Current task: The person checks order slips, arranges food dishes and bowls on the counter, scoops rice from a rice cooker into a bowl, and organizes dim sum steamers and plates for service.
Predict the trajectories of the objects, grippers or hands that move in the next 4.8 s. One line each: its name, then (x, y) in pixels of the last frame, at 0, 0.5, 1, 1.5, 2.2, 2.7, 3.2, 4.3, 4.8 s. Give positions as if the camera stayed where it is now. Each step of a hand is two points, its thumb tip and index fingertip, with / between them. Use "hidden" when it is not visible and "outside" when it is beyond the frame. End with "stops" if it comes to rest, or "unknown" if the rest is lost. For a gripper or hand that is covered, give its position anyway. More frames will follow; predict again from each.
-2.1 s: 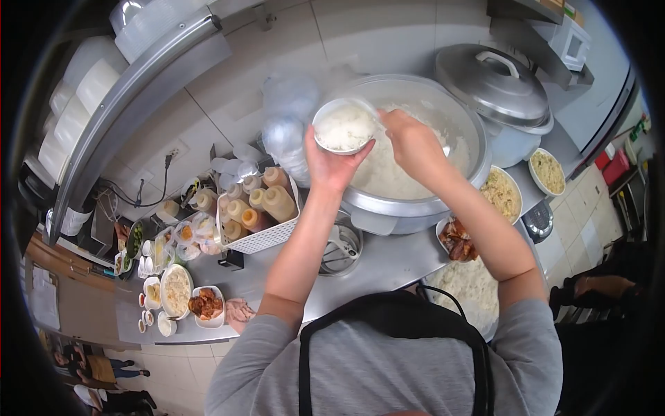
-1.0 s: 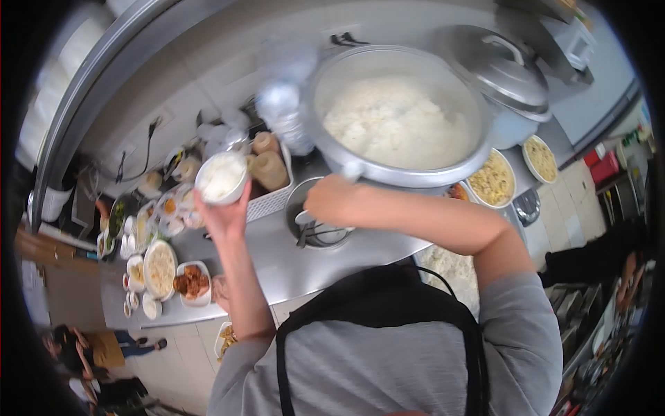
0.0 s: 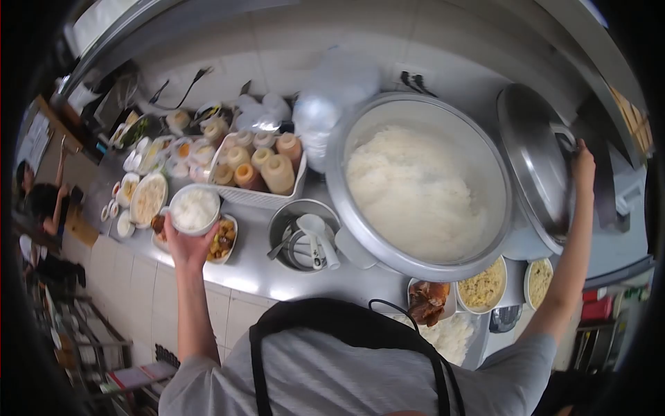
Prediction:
white bowl of rice: (194, 209) (178, 240) (120, 285) (95, 338) (74, 276) (77, 218) (106, 180) (107, 168) (107, 168)
metal rice cooker lid: (540, 164) (431, 171) (408, 176) (430, 174) stops
white paper order slips: hidden hidden hidden hidden (94, 91) (85, 94) (82, 98) (84, 211) (94, 256)
left hand: (167, 210)/(189, 196) (149, 245)/(168, 226) (104, 296)/(114, 278) (91, 347)/(92, 332) (69, 284)/(74, 272) (70, 223)/(78, 217) (97, 182)/(105, 182) (73, 213)/(85, 195) (90, 222)/(98, 219)
right hand: (579, 149)/(577, 139) (476, 137)/(470, 126) (287, 141)/(278, 130) (98, 306)/(97, 312) (93, 89)/(100, 82) (89, 97)/(91, 82) (84, 103)/(83, 91) (91, 214)/(89, 206) (97, 258)/(92, 251)

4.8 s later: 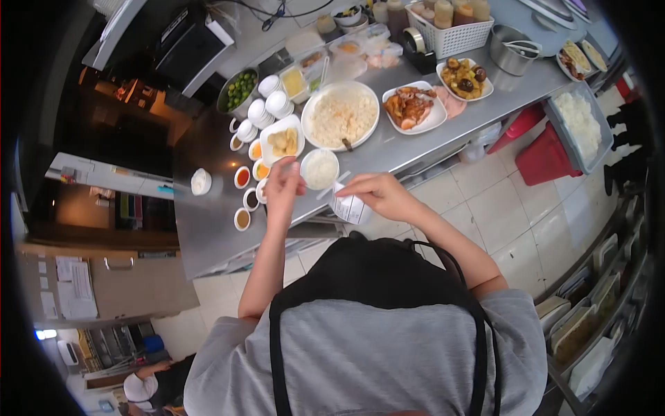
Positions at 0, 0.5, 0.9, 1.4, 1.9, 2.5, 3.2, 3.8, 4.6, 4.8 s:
white paper order slips: (348, 204) (344, 256) (372, 205) (355, 212) (314, 224) (235, 227) (185, 240) (207, 196) (122, 79) (81, 38)
wooden clothespin: hidden hidden hidden hidden hidden (317, 242) (203, 180) stops
left hand: (293, 162)/(297, 158) (333, 201)/(321, 181) (368, 217)/(343, 177) (349, 211)/(337, 184) (306, 226)/(305, 212) (224, 226)/(222, 217) (179, 243)/(177, 236) (190, 199)/(188, 187) (115, 90)/(114, 83) unknown
right hand: (360, 196)/(340, 194) (368, 242)/(354, 246) (378, 205)/(379, 189) (390, 183)/(387, 180) (384, 178)/(385, 175) (316, 233)/(321, 233) (196, 175)/(201, 169) (214, 189)/(217, 190) (419, 177)/(420, 182) (414, 180)/(415, 182)

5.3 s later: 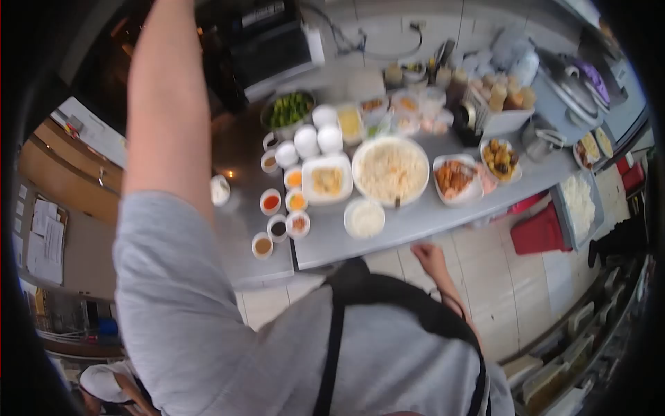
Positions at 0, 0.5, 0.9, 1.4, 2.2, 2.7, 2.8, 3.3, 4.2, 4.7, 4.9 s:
white bowl of rice: (219, 190) (219, 190) (219, 190) (219, 190) (219, 190) (219, 190) (219, 190) (219, 190) (215, 192) (285, 210) (344, 223)
white bowl of rice: (365, 218) (365, 218) (365, 218) (365, 218) (370, 220) (359, 219) (345, 213) (192, 173) stops
wooden clothespin: (223, 186) (223, 186) (223, 186) (218, 181) (383, 231) (372, 226) (359, 217) (191, 159) (196, 163) stops

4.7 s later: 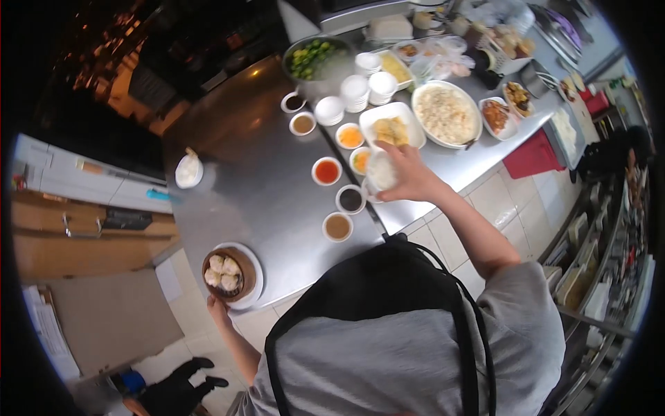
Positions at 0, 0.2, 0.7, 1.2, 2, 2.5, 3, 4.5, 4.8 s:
white bowl of rice: (381, 174) (431, 173) (433, 163) stops
bamboo dumpling steamer on plate: (230, 275) (233, 275) (253, 257) (441, 108) (469, 71) (465, 77) (468, 72) (487, 128) (439, 239)
squeeze bottle of dark sauce: hidden hidden (507, 36) (491, 28) (538, 31) (522, 54) (531, 49) hidden hidden
left hand: (215, 290)/(219, 293) (214, 288)/(214, 282) (224, 280)/(222, 270) (344, 170)/(336, 159) (419, 82)/(411, 76) (415, 82)/(409, 77) (423, 82)/(413, 77) (421, 161)/(409, 151) (387, 269)/(381, 253)
right hand: (384, 194)/(380, 141) (426, 191)/(435, 148) (462, 99)/(475, 73) (473, 27)/(489, 23) (518, 41)/(518, 15) (500, 55)/(490, 42) (510, 58)/(502, 29) (469, 65)/(449, 74) (422, 178)/(403, 189)

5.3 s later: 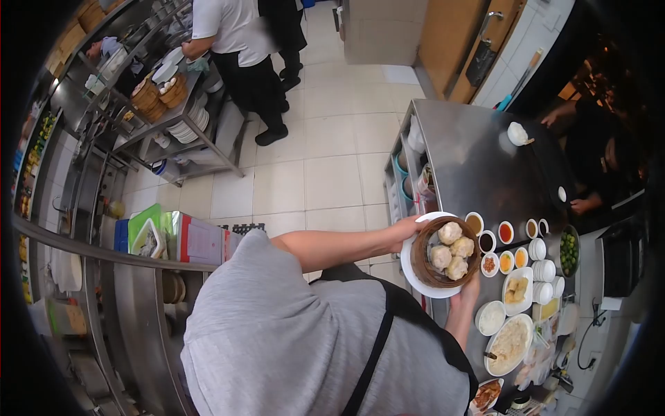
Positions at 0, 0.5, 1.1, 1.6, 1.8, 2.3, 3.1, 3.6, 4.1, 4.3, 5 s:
bamboo dumpling steamer on plate: (445, 253) (435, 313) (430, 347) (423, 310) (424, 307) (429, 329) (474, 357) (521, 307) (532, 200) (524, 191) (521, 187)
small chicken feet steamer on plate: hidden hidden (444, 120) (444, 120) (444, 120) (444, 120) (444, 120) (444, 120) (444, 120) (448, 122) (496, 136)
left hand: (431, 220)/(437, 218) (432, 285)/(439, 284) (435, 327)/(443, 327) (420, 297)/(429, 300) (419, 293)/(428, 295) (425, 308)/(435, 301) (481, 299)/(481, 290) (472, 49)/(468, 51) (418, 111)/(415, 115) (425, 115)/(424, 116) (476, 128)/(477, 130)
right hand: (474, 261)/(468, 249) (462, 331)/(456, 319) (445, 378)/(445, 367) (452, 384)/(450, 381) (448, 371)/(441, 370) (439, 365)/(437, 354) (464, 384)/(476, 376) (512, 339)/(523, 332) (532, 224)/(536, 220) (525, 210)/(528, 210) (538, 223)/(541, 221)

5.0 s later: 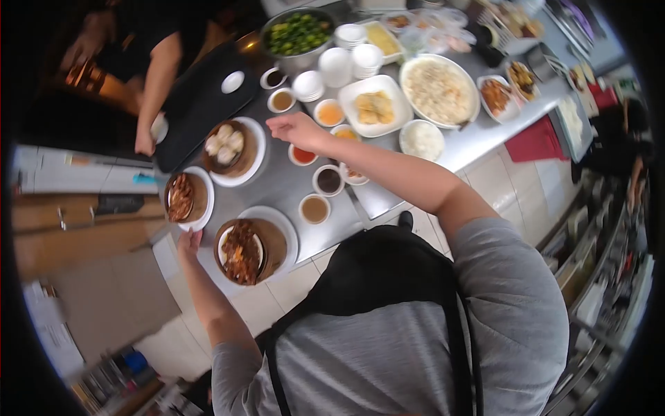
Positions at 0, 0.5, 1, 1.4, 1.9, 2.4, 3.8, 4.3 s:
wooden clothespin: hidden hidden hidden hidden hidden (531, 133) (263, 119) (263, 119)
left hand: (190, 224)/(191, 220) (176, 221)/(180, 221) (192, 182)/(188, 183) (201, 188)/(192, 190) (207, 224)/(200, 228) (188, 239)/(188, 239) (182, 223)/(186, 220) (141, 201)/(142, 199)
right hand: (275, 130)/(269, 123) (535, 152)/(535, 148) (502, 135)/(497, 131) (509, 125)/(501, 121) (506, 120)/(501, 117) (532, 137)/(527, 137) (264, 88)/(261, 84) (393, 17)/(390, 11)

